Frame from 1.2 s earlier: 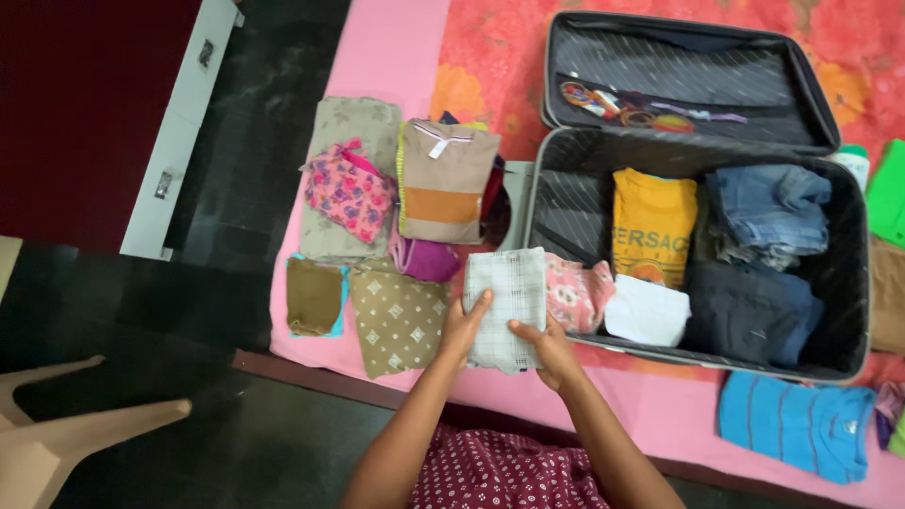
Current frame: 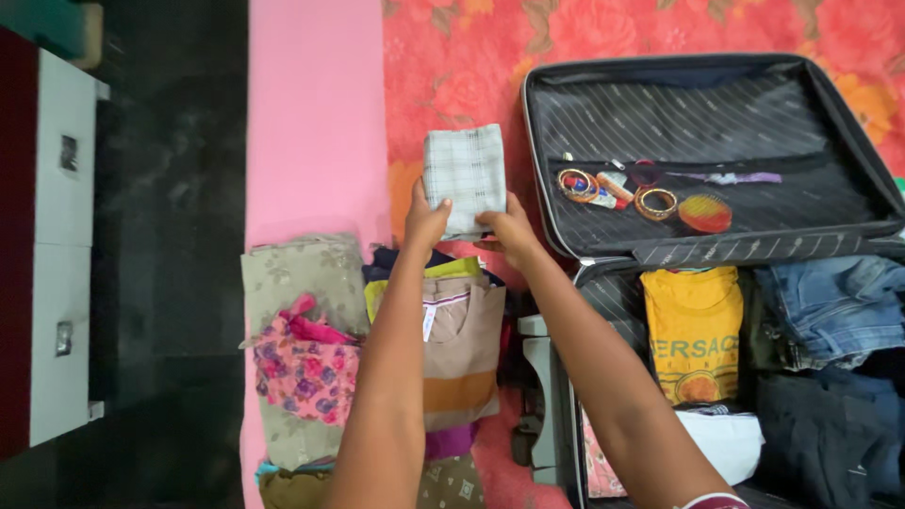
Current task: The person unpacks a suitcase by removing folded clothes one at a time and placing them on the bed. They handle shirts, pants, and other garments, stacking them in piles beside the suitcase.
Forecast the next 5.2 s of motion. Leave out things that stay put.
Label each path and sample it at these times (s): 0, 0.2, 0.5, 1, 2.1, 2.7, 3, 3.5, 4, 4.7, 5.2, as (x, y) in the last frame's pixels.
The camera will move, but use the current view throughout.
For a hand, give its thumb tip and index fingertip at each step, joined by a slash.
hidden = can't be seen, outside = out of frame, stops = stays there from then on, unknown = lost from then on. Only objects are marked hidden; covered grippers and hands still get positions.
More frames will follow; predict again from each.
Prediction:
folded white checked cloth: (465, 180) (457, 199) (458, 204) stops
folded charcoal pants: (827, 436) (827, 436) (827, 436) (827, 436) (827, 436) (841, 439) (845, 447) outside outside outside outside
left hand: (447, 203)/(425, 176) (446, 218)/(417, 182) (455, 238)/(441, 209) (570, 467)/(573, 444) outside/(807, 486) outside/(836, 457) (837, 495)/(811, 455) outside outside outside outside
right hand: (480, 216)/(489, 194) (484, 233)/(488, 209) (484, 251)/(490, 227) (625, 493)/(621, 471) outside outside/(902, 455) outside/(896, 451) outside outside outside outside

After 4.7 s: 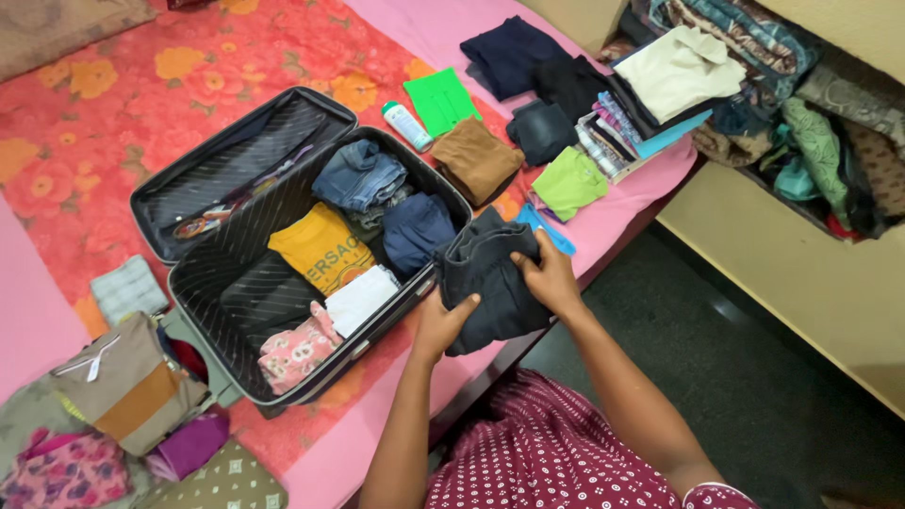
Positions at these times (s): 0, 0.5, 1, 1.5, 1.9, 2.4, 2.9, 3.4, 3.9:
folded charcoal pants: (493, 281) (560, 196) (530, 131) (489, 123) (483, 127) (535, 81) (542, 84) (545, 68) (538, 51)
left hand: (477, 300)/(469, 278) (542, 230)/(522, 191) (524, 164)/(497, 144) (482, 169)/(458, 159) (473, 178)/(452, 172) (522, 124)/(505, 111) (532, 136)/(507, 115) (534, 134)/(518, 122) (441, 167)/(435, 162)
right hand: (513, 254)/(526, 238) (571, 175)/(580, 160) (545, 140)/(539, 126) (507, 122)/(503, 109) (500, 127)/(499, 118) (553, 90)/(555, 86) (563, 98)/(564, 86) (563, 88)/(568, 68) (467, 150)/(455, 143)

